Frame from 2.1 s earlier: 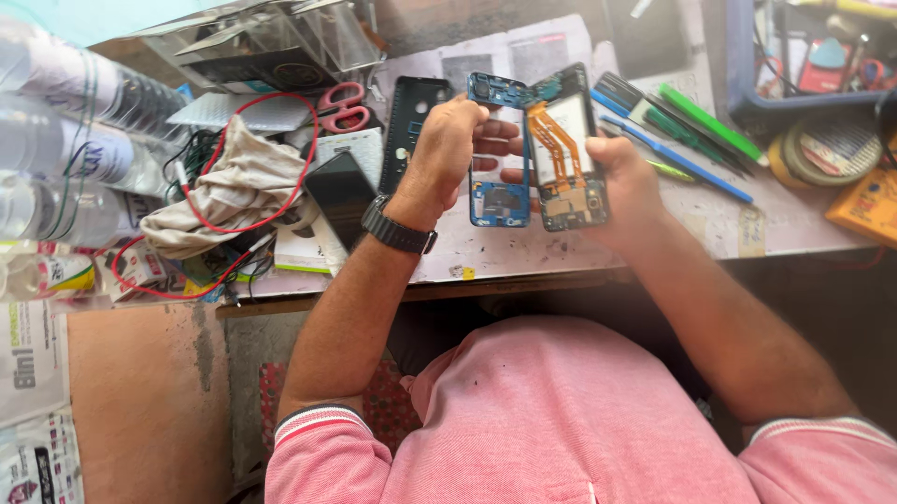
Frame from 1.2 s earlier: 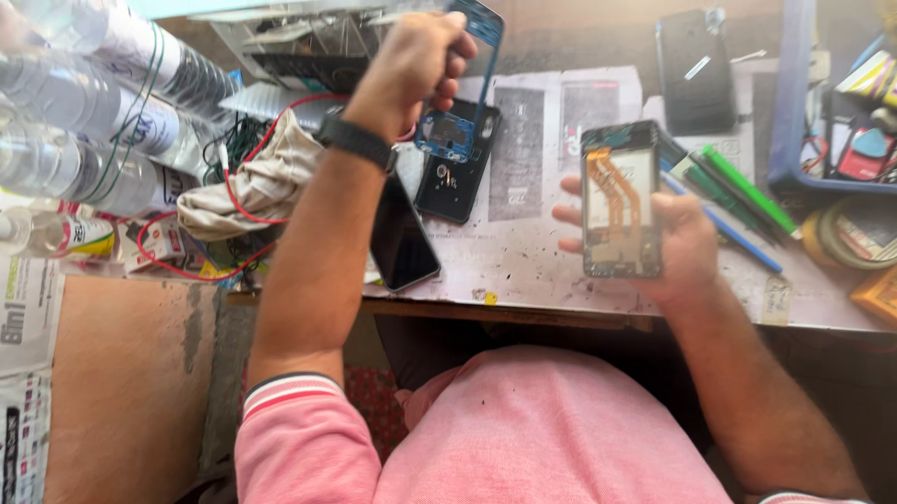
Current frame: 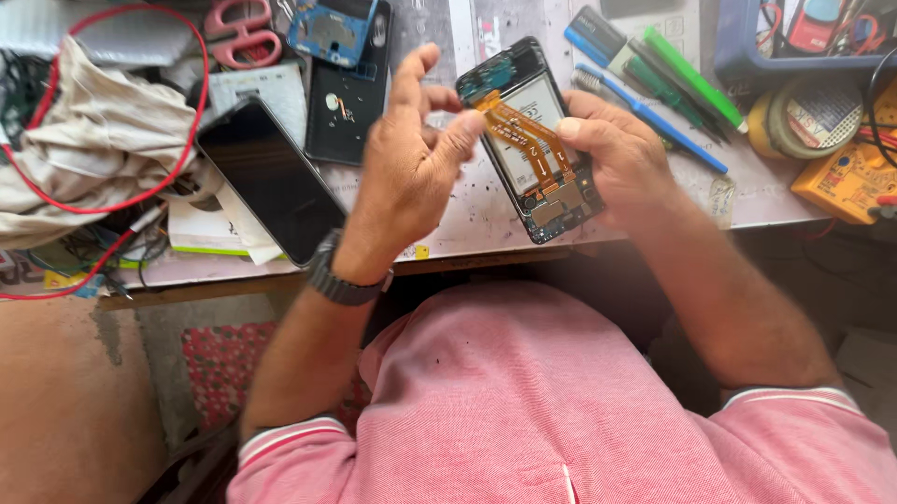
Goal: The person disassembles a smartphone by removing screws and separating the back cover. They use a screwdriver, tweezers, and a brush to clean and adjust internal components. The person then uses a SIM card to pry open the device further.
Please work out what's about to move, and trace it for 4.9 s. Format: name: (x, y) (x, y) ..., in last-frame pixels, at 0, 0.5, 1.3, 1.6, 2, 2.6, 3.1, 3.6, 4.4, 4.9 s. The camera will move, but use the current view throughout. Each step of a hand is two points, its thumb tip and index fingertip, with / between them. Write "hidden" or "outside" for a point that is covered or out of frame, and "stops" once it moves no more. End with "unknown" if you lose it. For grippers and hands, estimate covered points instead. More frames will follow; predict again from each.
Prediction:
opened smartphone with exposed battery and board: (531, 140) (521, 162) (495, 169) (498, 154) (501, 157) (493, 150) (499, 137) (493, 135) (522, 131) (519, 131)
narrow orange flex cable: (521, 143) (515, 174) (491, 181) (497, 167) (497, 168) (490, 160) (496, 151) (489, 147) (518, 140) (513, 139)
left hand: (472, 122)/(435, 62) (459, 149)/(442, 115) (499, 151)/(482, 114) (495, 144)/(452, 79) (497, 148)/(461, 71) (494, 150)/(482, 93) (493, 142)/(488, 93) (487, 138)/(485, 91) (519, 142)/(514, 92) (514, 142)/(509, 91)
right hand: (569, 123)/(527, 104) (570, 178)/(551, 128) (747, 123)/(761, 106) (707, 114)/(702, 108) outside outside (773, 31)/(788, 17) (786, 73)/(801, 72) (681, 111)/(699, 90) outside

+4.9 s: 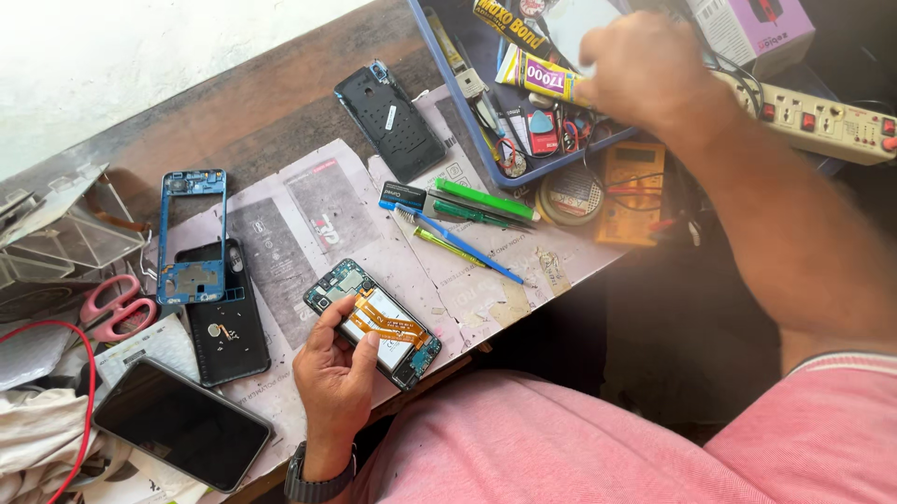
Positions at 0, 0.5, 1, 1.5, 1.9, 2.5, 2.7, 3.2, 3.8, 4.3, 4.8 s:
opened smartphone with exposed battery and board: (373, 323) (368, 327) (368, 325) (359, 321) (359, 322) (351, 333) (350, 354) (346, 364) (354, 351) (360, 355) (361, 358)
green utility knife: (485, 199) (485, 199) (485, 199) (485, 199) (461, 201) (478, 197) (455, 250) (460, 284) (485, 293) (465, 301) (449, 294)
yellow and purple T7000 glue tube: (549, 78) (579, 28) (503, 130) stops
glossy dark blue flat box: (579, 25) (579, 25) (582, 34) (556, 124) (556, 124) (556, 124) (556, 124) hidden hidden hidden hidden
narrow orange flex cable: (371, 332) (367, 334) (368, 331) (357, 329) (360, 331) (356, 349) (348, 371) (341, 380) (349, 366) (358, 378) (357, 382)
left hand: (373, 334)/(352, 297) (367, 339)/(345, 302) (368, 338)/(344, 301) (360, 334)/(340, 298) (361, 334)/(341, 299) (350, 350)/(275, 299) (336, 365)/(296, 308) (330, 373)/(306, 319) (340, 363)/(305, 317) (342, 354)/(320, 314) (339, 354)/(323, 314)
right hand: (579, 88)/(591, 67) (609, 62)/(613, 33) (610, 41)/outside unknown

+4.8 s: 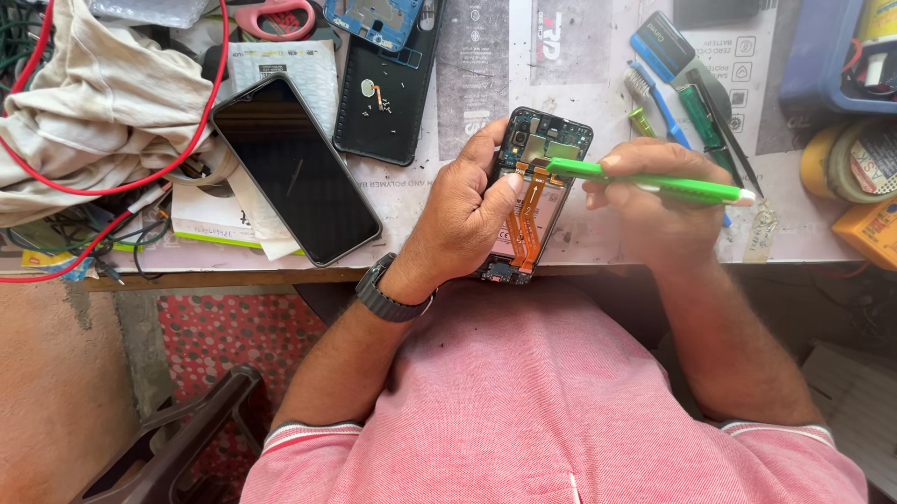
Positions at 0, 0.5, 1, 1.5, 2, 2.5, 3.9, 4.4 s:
opened smartphone with exposed battery and board: (533, 196) (529, 195) (524, 195) (522, 196) (528, 198) (531, 199) (512, 172) (509, 171)
green utility knife: (648, 182) (643, 184) (666, 192) (664, 165) (650, 193) (641, 184) (582, 315) (565, 314)
narrow orange flex cable: (513, 218) (511, 216) (508, 220) (506, 220) (510, 223) (512, 224) (499, 191) (497, 191)
left hand: (514, 178)/(517, 121) (513, 176)/(515, 120) (524, 181)/(518, 123) (522, 181)/(519, 128) (516, 183)/(518, 125) (515, 185)/(517, 126) (495, 169)/(478, 98) (494, 167)/(475, 100)
right hand: (612, 185)/(613, 169) (607, 186)/(612, 169) (632, 192)/(635, 174) (652, 172)/(640, 155) (599, 192)/(611, 174) (601, 189)/(603, 168) (559, 313)/(552, 301) (554, 309)/(539, 302)

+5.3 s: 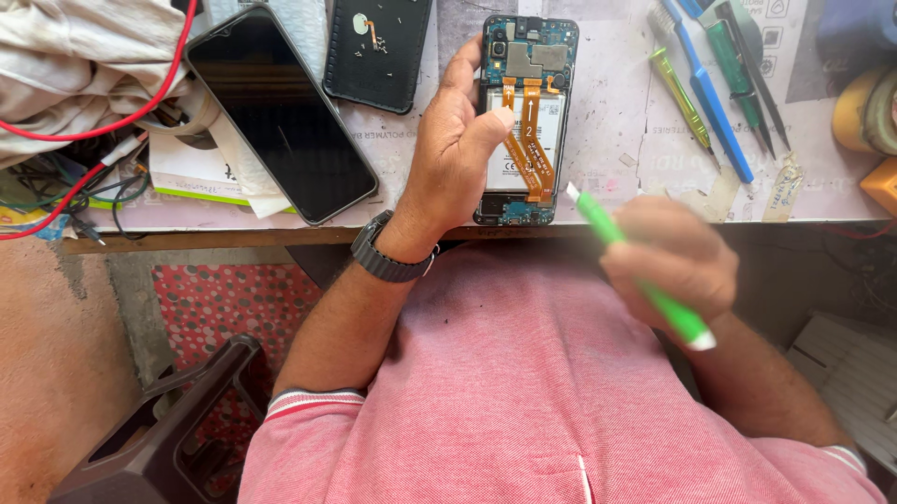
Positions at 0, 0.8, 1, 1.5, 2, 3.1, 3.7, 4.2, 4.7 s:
opened smartphone with exposed battery and board: (524, 122) (529, 118) (530, 109) (538, 122) (540, 121) (505, 87) (482, 124) (504, 113) (533, 107)
green utility knife: (641, 267) (592, 191) (593, 168) (660, 188) (610, 147) (734, 180) (641, 122) (652, 122) (652, 122)
narrow orange flex cable: (510, 140) (516, 139) (516, 125) (526, 142) (522, 125) (637, 125) stops
left hand: (502, 119)/(493, 35) (499, 133)/(499, 24) (502, 129)/(496, 21) (519, 142)/(504, 35) (526, 134)/(500, 33) (505, 102)/(461, 22) (432, 83)/(509, 42) (471, 79)/(469, 29) (523, 115)/outside
right hand: (594, 265)/(603, 248) (541, 189)/(566, 168) (534, 182)/(572, 151) (618, 183)/(606, 141) (539, 164)/(585, 135) (665, 172)/(716, 162) (658, 152)/(619, 124) (517, 222)/(549, 121) (548, 192)/(554, 89)

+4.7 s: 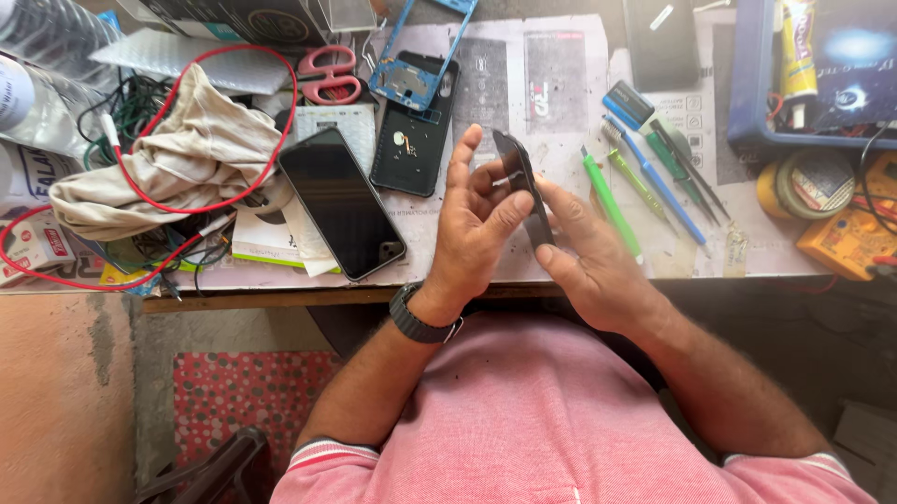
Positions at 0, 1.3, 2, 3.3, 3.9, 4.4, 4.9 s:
opened smartphone with exposed battery and board: (526, 193) (548, 243) (537, 251) (539, 246) (536, 243) (535, 245) (548, 248)
left hand: (519, 197)/(478, 132) (518, 230)/(499, 182) (516, 231)/(488, 198) (541, 252)/(516, 214) (540, 249)/(511, 205) (542, 257)/(521, 213) (545, 249)/(550, 230)
right hand: (542, 251)/(539, 181) (583, 256)/(516, 223) (553, 267)/(507, 221) (557, 262)/(505, 215) (549, 259)/(520, 208) (553, 253)/(511, 218) (562, 234)/(523, 209)

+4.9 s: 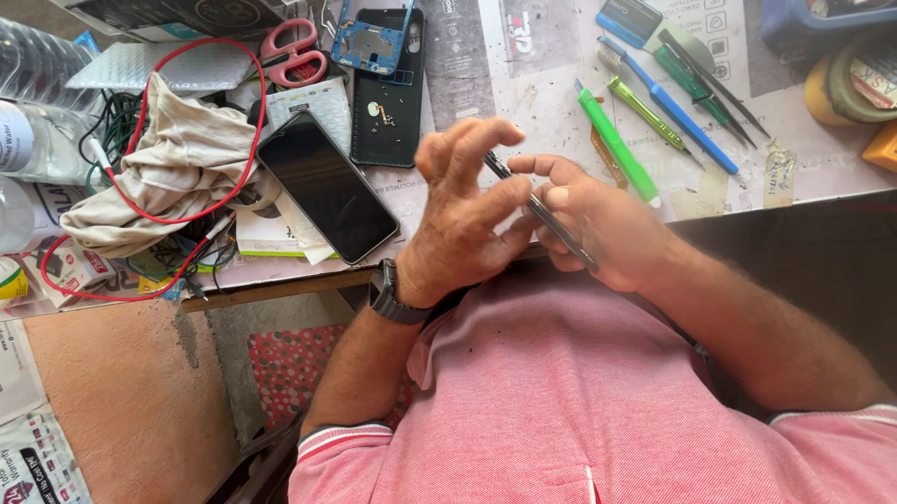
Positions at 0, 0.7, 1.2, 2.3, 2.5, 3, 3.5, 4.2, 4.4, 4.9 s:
opened smartphone with exposed battery and board: (540, 211) (543, 184) (541, 172) (519, 172) (518, 174) (507, 174) (502, 168) (520, 171) stops
left hand: (535, 214)/(532, 194) (597, 260)/(585, 253) (588, 260)/(585, 263) (491, 167)/(465, 90) (486, 169)/(468, 95) (474, 177)/(469, 105) (464, 182)/(468, 102) (507, 173)/(469, 95) (507, 171)/(468, 91) (524, 175)/(467, 94)
right hand: (554, 193)/(514, 168) (563, 164)/(520, 151) (568, 159)/(524, 137) (534, 221)/(509, 122) (529, 224)/(513, 124) (524, 229)/(514, 129) (528, 225)/(521, 124) (538, 216)/(510, 122) (534, 218)/(504, 122) (544, 217)/(505, 121)

